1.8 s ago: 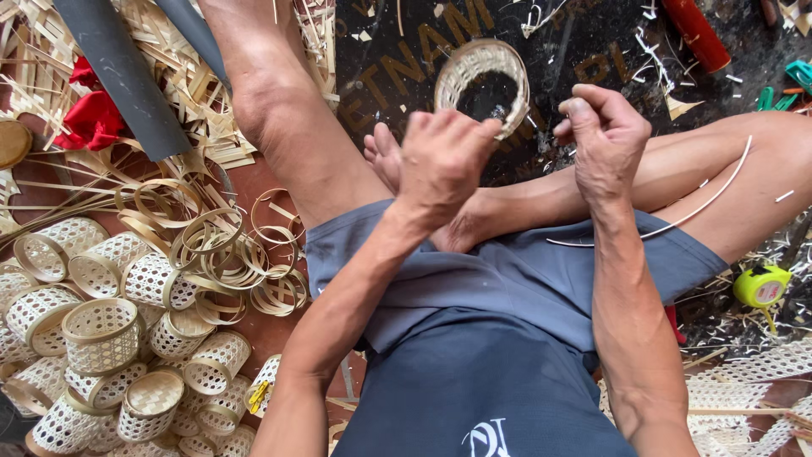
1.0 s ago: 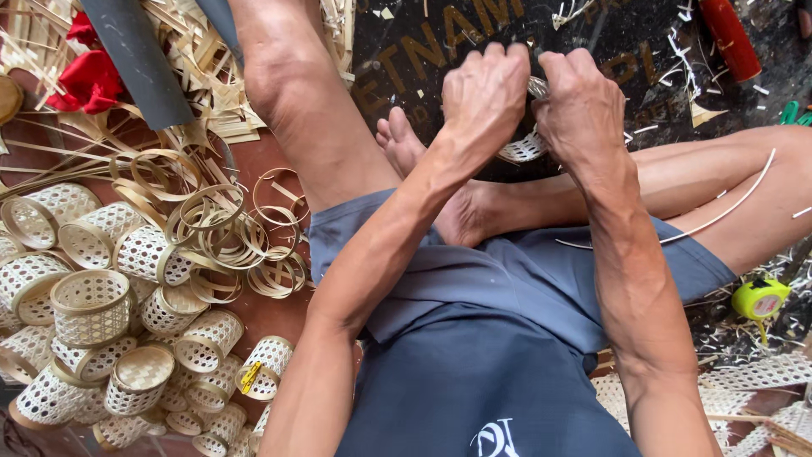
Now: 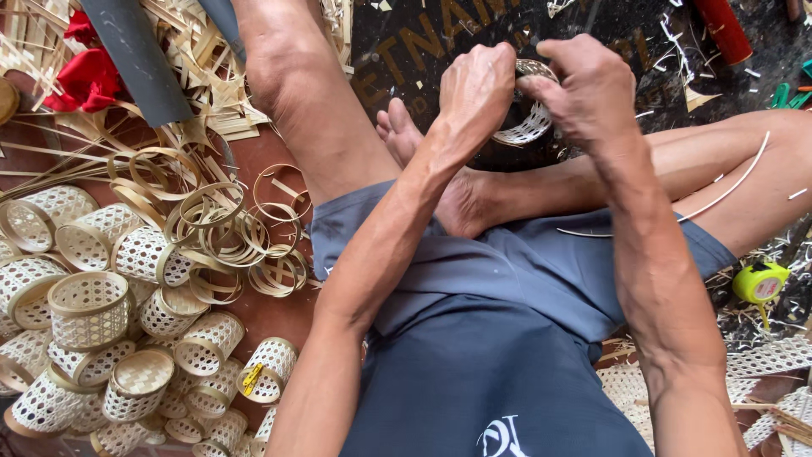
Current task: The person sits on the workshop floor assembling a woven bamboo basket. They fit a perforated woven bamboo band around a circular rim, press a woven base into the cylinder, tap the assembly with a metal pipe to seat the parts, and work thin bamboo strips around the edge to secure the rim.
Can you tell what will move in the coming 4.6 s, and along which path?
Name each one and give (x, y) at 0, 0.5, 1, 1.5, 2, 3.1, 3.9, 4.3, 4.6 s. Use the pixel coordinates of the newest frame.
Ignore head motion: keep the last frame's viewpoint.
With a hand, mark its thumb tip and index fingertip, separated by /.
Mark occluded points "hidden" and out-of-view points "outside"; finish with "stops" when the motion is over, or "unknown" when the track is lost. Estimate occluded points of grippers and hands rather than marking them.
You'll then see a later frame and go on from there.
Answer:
perforated woven bamboo cylinder: (521, 103) (521, 109) (515, 104) (526, 106) (526, 106) (532, 98) (536, 93) (530, 90) (532, 87)
thin bamboo rim strip: (695, 213) (695, 213) (695, 213) (671, 217) (682, 197) (526, 69) (534, 61) stops
left hand: (505, 62)/(498, 69) (497, 65)/(504, 30) (491, 107)/(481, 90) (564, 72)/(552, 71) (510, 118)/(533, 90) (501, 167)/(512, 148) (542, 123)/(532, 117) (515, 124)/(516, 120) (515, 125)/(528, 111)
right hand: (529, 81)/(544, 50) (552, 74)/(553, 72) (547, 106)/(558, 101) (684, 149)/(687, 147) (743, 158)/(734, 158) (549, 155)/(555, 142) (562, 150)/(557, 134) (572, 141)/(563, 124) (552, 128)/(547, 114)

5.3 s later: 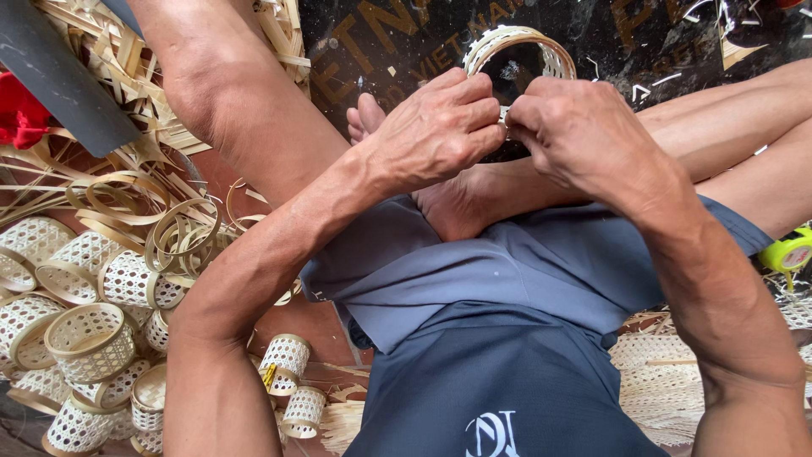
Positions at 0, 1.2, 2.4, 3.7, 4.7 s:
perforated woven bamboo cylinder: (518, 74) (498, 68) (493, 102) (459, 162) (439, 168)
thin bamboo rim strip: (520, 38) (508, 3) (493, 66) (436, 125) (423, 140)
left hand: (487, 152)/(486, 136) (451, 89)/(450, 50) (389, 100)/(376, 96) (452, 241)/(457, 211) (418, 242)/(430, 219)
right hand: (510, 134)/(518, 131) (540, 107)/(542, 97) (530, 140)/(516, 122) (552, 139)/(538, 116) (469, 222)/(455, 203)

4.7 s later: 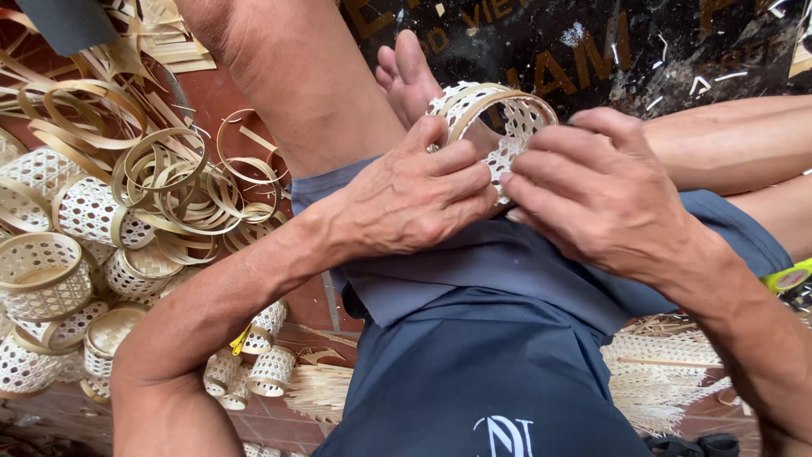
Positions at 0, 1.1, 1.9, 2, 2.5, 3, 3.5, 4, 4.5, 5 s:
perforated woven bamboo cylinder: (495, 133) (484, 121) (482, 131) (483, 131) (489, 88) (496, 112) (494, 100) (491, 88) (499, 100) (506, 79)
thin bamboo rim strip: (500, 95) (491, 107) (486, 116) (489, 116) (488, 54) (501, 98) (494, 98) (492, 96) (501, 91) (507, 78)
left hand: (469, 216)/(489, 192) (450, 213)/(465, 190) (455, 217)/(467, 200) (452, 214)/(468, 189) (469, 171)/(492, 139) (465, 195)/(482, 169) (444, 179)/(450, 155) (456, 154)/(463, 138) (452, 170)/(460, 142) (466, 159)/(470, 130)
right hand: (533, 201)/(523, 177) (507, 199)/(515, 190) (522, 206)/(500, 182) (528, 197)/(505, 178) (608, 103)/(603, 88) (533, 173)/(520, 159) (533, 166)/(518, 148) (535, 162)/(520, 137) (535, 163)/(531, 155) (548, 142)/(548, 133)

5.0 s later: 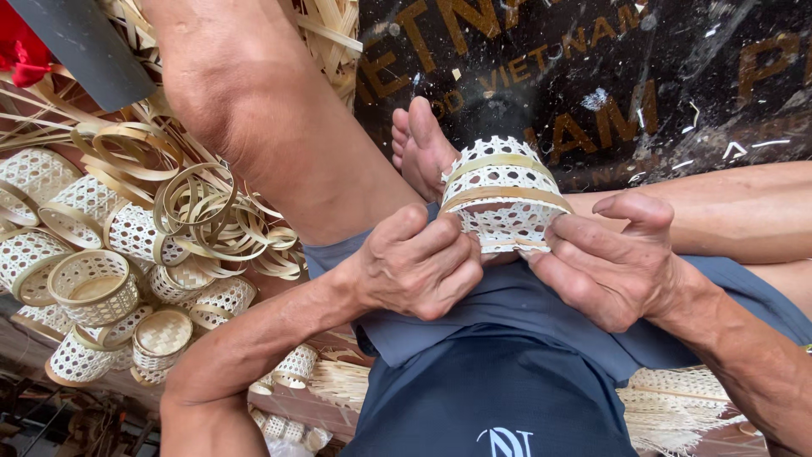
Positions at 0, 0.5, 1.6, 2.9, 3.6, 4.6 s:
perforated woven bamboo cylinder: (504, 194) (500, 181) (506, 195) (512, 192) (470, 185) (461, 238)
thin bamboo rim strip: (505, 193) (502, 184) (509, 191) (514, 165) (468, 152) (461, 181)
left hand: (462, 267)/(465, 245) (467, 248)/(464, 235) (473, 263)/(480, 247) (511, 245)/(518, 237) (453, 244)/(467, 233) (441, 234)/(409, 183)
right hand: (543, 257)/(541, 255) (536, 244)/(540, 245) (537, 260)/(544, 258) (560, 250)/(546, 235) (524, 244)/(507, 220) (505, 214)/(497, 186)

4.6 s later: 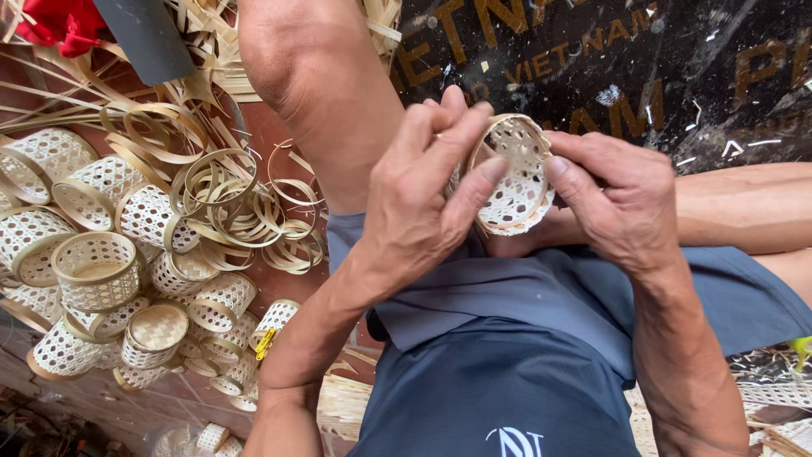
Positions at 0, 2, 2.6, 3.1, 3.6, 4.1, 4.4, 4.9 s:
perforated woven bamboo cylinder: (510, 174) (645, 52) (619, 84) (623, 81) (622, 80) (592, 123) (595, 167) (568, 142)
thin bamboo rim strip: (514, 118) (627, 93) (611, 127) (607, 125) (625, 91) (641, 117) (633, 141) (568, 147)
left hand: (498, 160)/(479, 101) outside/(601, 13) (614, 45)/(611, 26) (612, 31)/(587, 51) outside (557, 106)/(591, 87) (579, 164)/(596, 138) (556, 136)/(580, 86)
right hand: (546, 160)/(539, 136) (675, 12)/(684, 33) (666, 46)/(679, 65) unknown

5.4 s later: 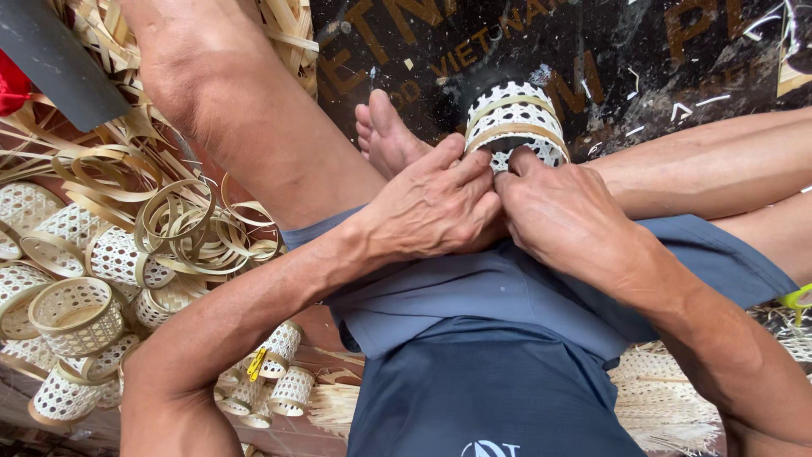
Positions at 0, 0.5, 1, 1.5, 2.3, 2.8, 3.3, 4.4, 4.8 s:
perforated woven bamboo cylinder: (514, 129) (510, 141) (459, 199) (440, 216) (436, 209) (439, 205) (439, 208) stops
thin bamboo rim strip: (518, 129) (515, 132) (458, 170) (440, 208) (439, 222) (443, 215) (443, 217) stops
left hand: (500, 211)/(506, 185) (482, 219)/(492, 192) (447, 277)/(444, 254) (433, 285)/(435, 263) (419, 277)/(420, 257) (419, 279)/(412, 271) (420, 276)/(417, 271) (429, 271)/(430, 251) (432, 267)/(435, 238)
right hand: (515, 210)/(521, 193) (526, 214)/(526, 191) (500, 264)/(501, 236) (489, 276)/(472, 254) (467, 249)/(472, 244) (465, 247)/(468, 234) (464, 247)/(467, 238) (480, 259)/(466, 241) (475, 264)/(463, 248)

